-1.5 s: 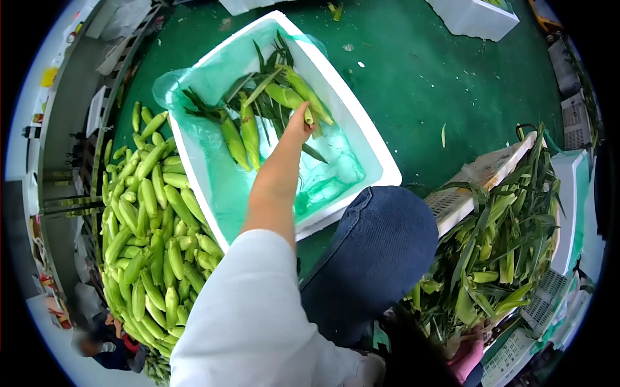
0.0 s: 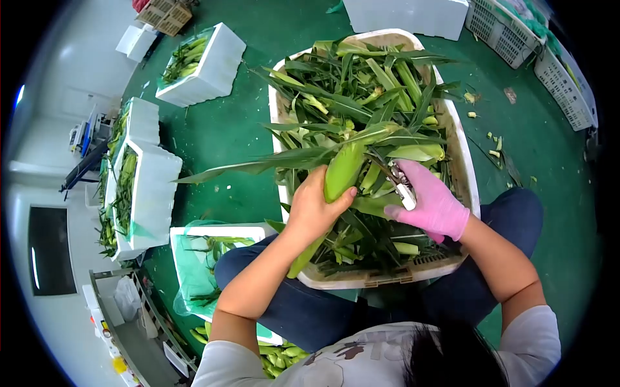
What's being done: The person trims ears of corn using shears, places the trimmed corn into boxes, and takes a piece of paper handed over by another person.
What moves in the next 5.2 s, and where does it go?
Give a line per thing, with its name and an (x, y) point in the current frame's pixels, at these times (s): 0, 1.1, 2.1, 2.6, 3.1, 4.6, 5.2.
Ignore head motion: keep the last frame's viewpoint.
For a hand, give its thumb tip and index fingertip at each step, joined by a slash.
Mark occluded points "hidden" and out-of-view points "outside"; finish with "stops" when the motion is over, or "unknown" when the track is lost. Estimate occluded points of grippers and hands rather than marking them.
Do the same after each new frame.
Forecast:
ear of corn in green husk: (341, 176) (349, 214) (351, 184) (299, 167) (316, 164) (304, 270) outside
metal pruning shears: (401, 184) (407, 211) (396, 216) (392, 218) (389, 181) (392, 177) (390, 117)
left hand: (350, 189)/(332, 173) (341, 239)/(348, 212) (368, 205)/(351, 181) (280, 156)/(281, 144) (281, 165)/(303, 147) (270, 254)/(314, 234) outside
right hand: (390, 211)/(399, 164) (411, 247)/(406, 229) (390, 250)/(381, 225) (392, 250)/(372, 232) (371, 204)/(373, 188) (386, 204)/(383, 177) (377, 125)/(380, 115)

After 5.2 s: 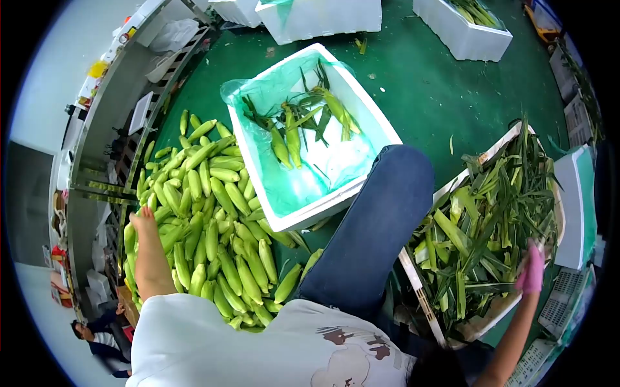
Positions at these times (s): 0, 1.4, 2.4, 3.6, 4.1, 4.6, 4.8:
ear of corn in green husk: (339, 110) (504, 108) (502, 243) (457, 232) (493, 250) (482, 247) (482, 247)
metal pruning shears: (536, 250) (527, 286) (520, 283) (500, 313) (486, 307) (486, 332) (485, 327)
left hand: (129, 211)/(138, 206) (518, 76)/(516, 101) (518, 251)/(510, 242) (474, 242)/(466, 240) (522, 250)/(512, 253) (398, 188)/(385, 168) (345, 297)/(334, 254)
right hand: (532, 244)/(532, 239) (513, 285)/(535, 263) (509, 297)/(520, 273) (480, 337)/(483, 319) (477, 311)/(484, 316) (493, 338)/(490, 324) (494, 331)/(489, 317)

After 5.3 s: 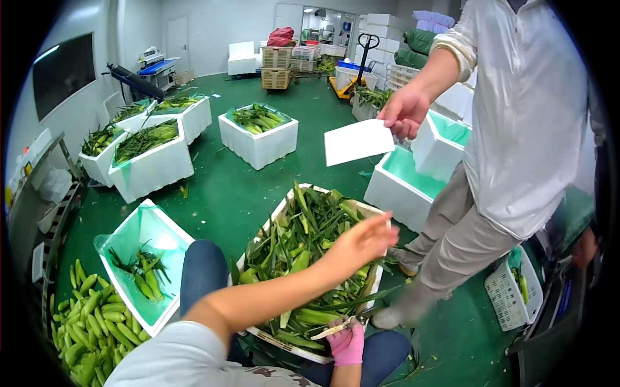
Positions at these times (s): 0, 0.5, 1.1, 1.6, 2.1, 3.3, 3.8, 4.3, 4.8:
ear of corn in green husk: (295, 271) (295, 271) (295, 271) (295, 271) (295, 271) (279, 250) (275, 266) (277, 265) (280, 269)
metal pruning shears: (347, 323) (338, 322) (330, 316) (314, 318) (315, 310) (312, 281) (302, 314) (308, 312) (320, 312)
white paper note: (358, 141) (332, 155) (245, 213) (197, 268) stops
left hand: (383, 240)/(388, 218) (346, 159)/(361, 165) (242, 236)/(250, 229) (186, 278)/(185, 279) (201, 293)/(199, 290) (280, 269)/(270, 243) (282, 272)/(282, 263) (281, 272)/(281, 263) (285, 273)/(286, 266)
right hand: (355, 320)/(345, 318) (346, 319)/(339, 316) (342, 315)/(331, 311) (325, 313)/(315, 311) (319, 311)/(313, 305) (316, 284)/(304, 280) (296, 318)/(299, 311) (302, 319)/(304, 311) (316, 313)/(322, 304)

